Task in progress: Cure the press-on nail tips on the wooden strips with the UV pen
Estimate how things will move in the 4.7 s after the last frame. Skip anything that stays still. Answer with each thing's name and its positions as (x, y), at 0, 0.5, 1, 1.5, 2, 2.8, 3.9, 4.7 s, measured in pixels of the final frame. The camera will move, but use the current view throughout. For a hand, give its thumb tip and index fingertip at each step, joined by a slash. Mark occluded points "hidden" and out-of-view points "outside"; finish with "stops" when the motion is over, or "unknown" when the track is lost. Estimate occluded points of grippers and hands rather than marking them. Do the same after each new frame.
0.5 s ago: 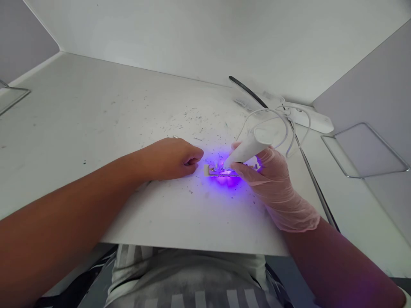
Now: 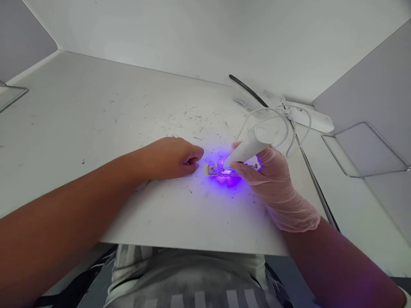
left hand: (192, 166)/(183, 163) (194, 166)/(186, 167) (188, 162)/(189, 164) (192, 166)/(190, 167) (190, 166)/(184, 168) (185, 166)/(180, 164) (183, 166)/(179, 164) (187, 165)/(179, 162)

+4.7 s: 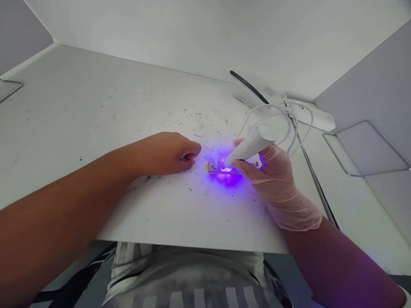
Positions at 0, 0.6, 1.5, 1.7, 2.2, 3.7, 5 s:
left hand: (186, 163)/(178, 160) (189, 162)/(179, 161) (190, 162)/(180, 161) (190, 162)/(180, 161) (190, 162)/(180, 162) (190, 161)/(187, 165) (191, 161)/(187, 166)

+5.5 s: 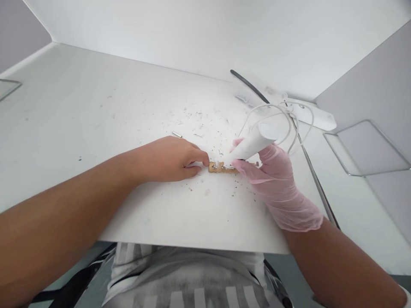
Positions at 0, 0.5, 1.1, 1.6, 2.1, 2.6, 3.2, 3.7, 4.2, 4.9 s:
left hand: (196, 166)/(204, 169) (198, 170)/(210, 171) (197, 170)/(215, 170) (195, 170)/(217, 169) (196, 168)/(210, 169) (196, 169)/(210, 170) (192, 162)/(196, 169) (190, 161)/(192, 168) stops

